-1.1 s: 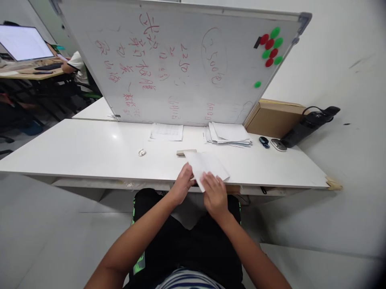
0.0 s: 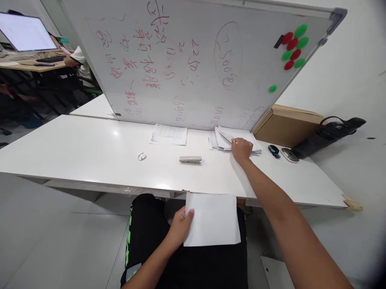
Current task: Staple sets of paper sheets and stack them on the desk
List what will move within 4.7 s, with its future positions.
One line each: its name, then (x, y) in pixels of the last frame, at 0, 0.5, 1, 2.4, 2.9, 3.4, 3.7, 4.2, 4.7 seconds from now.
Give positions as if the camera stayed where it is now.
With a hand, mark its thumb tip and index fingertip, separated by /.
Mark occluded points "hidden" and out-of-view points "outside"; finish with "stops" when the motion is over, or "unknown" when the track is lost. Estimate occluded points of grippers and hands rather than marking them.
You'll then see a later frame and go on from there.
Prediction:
set of white paper sheets: (212, 219) (221, 215) (219, 215) (218, 219) (213, 215) (211, 224) (220, 224) (229, 185) (210, 188)
white paper sheet: (234, 136) (246, 139) (221, 214) (220, 222) hidden hidden hidden hidden hidden
left hand: (195, 208)/(198, 209) (201, 205)/(202, 201) (196, 210)/(181, 194) (204, 208)/(202, 206) (207, 211)/(206, 209) (221, 225)/(217, 224) (227, 226)/(220, 226) (208, 180)/(206, 187) (196, 182)/(195, 181)
right hand: (235, 140)/(232, 143) (255, 150)/(254, 155) (218, 252)/(216, 249) (218, 258)/(213, 248) (219, 234)/(223, 218) (219, 234)/(216, 221) (227, 248)/(227, 227) (205, 203)/(214, 186) (228, 197)/(224, 186)

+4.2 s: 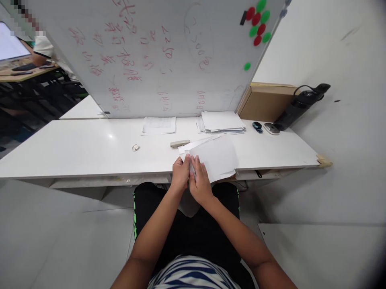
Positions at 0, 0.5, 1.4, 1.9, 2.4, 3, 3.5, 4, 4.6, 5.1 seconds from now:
set of white paper sheets: (211, 157) (198, 164) (202, 195) (199, 157) (201, 157) (199, 157) (200, 143) (199, 147) (211, 146) (214, 150)
white paper sheet: hidden hidden (206, 172) (230, 126) (227, 124) (222, 121) stops
left hand: (191, 154)/(192, 161) (184, 159)/(184, 160) (192, 177)/(191, 181) (182, 146)/(182, 145) (183, 147)/(185, 146) (180, 147)/(183, 146) (183, 141)/(185, 137) (191, 148)/(191, 147) (181, 133)/(182, 135) (173, 133)/(178, 136)
right hand: (192, 174)/(196, 157) (212, 167)/(209, 160) (222, 180)/(214, 170) (237, 110)/(238, 110) unknown

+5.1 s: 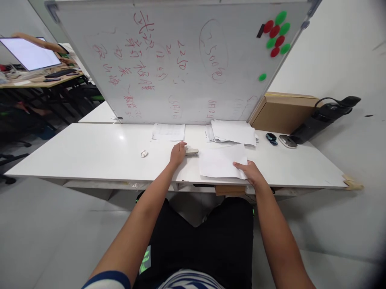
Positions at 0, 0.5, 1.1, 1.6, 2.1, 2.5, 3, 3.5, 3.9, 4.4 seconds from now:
left hand: (182, 142)/(187, 145) (183, 142)/(189, 149) (181, 142)/(187, 149) (181, 142)/(187, 150) (180, 142)/(187, 150) (190, 135)/(191, 144) (203, 143)/(200, 142) (200, 144)/(197, 140) (200, 144)/(198, 139) (203, 142)/(197, 140)

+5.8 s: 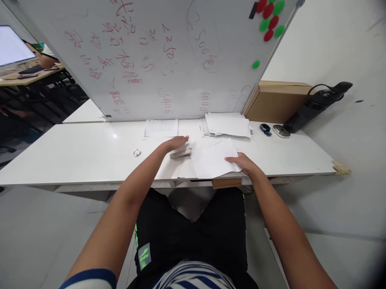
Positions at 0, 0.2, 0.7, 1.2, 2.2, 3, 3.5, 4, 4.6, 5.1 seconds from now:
set of white paper sheets: (215, 159) (217, 154) (197, 121) (161, 125) (161, 129) stops
set of white paper sheets: hidden hidden hidden hidden (222, 123) (225, 119) (210, 158) (216, 166) stops
left hand: (188, 137)/(187, 141) (173, 145)/(174, 144) (172, 149)/(176, 144) (173, 149)/(175, 145) (172, 149)/(175, 144) (169, 146)/(171, 144) (187, 149)/(197, 151) (203, 157)/(199, 161) stops
right hand: (225, 159)/(226, 157) (226, 156)/(228, 154) (206, 124)/(209, 121) (169, 125)/(173, 123) (211, 131)/(208, 124) (240, 132)/(236, 125) (228, 170)/(217, 160) (224, 183)/(217, 174) (226, 135)/(222, 128) (230, 134)/(227, 132)

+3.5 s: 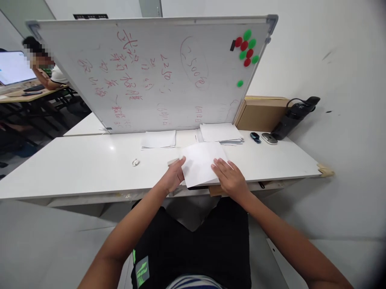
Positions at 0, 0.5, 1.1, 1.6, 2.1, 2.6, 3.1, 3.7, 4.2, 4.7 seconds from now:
set of white paper sheets: (204, 163) (211, 171) (213, 173) (212, 172) (212, 172) (211, 171) (210, 168) stops
left hand: (184, 155)/(192, 158) (199, 164)/(195, 168) (199, 162)/(195, 168) (199, 162)/(194, 168) (199, 162)/(194, 168) (198, 161)/(194, 168) (191, 157)/(196, 162) (192, 156)/(192, 166) (194, 157)/(190, 166) (196, 159)/(193, 167)
right hand: (222, 174)/(211, 165) (219, 188)/(213, 179) (220, 143)/(216, 137) (223, 142)/(220, 141) (219, 142)/(219, 143) (223, 135)/(224, 134) (211, 187)/(207, 185) (215, 186)/(210, 184) (217, 186)/(210, 180) (211, 187)/(204, 180)

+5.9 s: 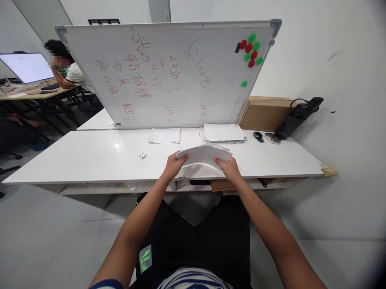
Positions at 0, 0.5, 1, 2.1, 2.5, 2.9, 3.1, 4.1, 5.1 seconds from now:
beige stapler: (180, 151) (180, 151) (183, 152) (184, 161) (185, 161) (186, 162) (186, 163) hidden (182, 163)
set of white paper sheets: (204, 155) (206, 157) (218, 154) (209, 183) (211, 182) (210, 182) (210, 183) (210, 187) (221, 181)
left hand: (189, 155)/(189, 154) (195, 160)/(194, 159) (184, 151)/(185, 147) (192, 150)/(191, 149) (196, 152)/(193, 150) (197, 154)/(194, 151) (199, 155)/(193, 149) unknown
right hand: (214, 157)/(216, 153) (214, 162)/(215, 157) (228, 162)/(231, 159) (220, 184)/(220, 183) (221, 184)/(221, 183) (220, 182)/(221, 182) (220, 183)/(221, 182) (219, 187)/(221, 187) (229, 186)/(233, 185)

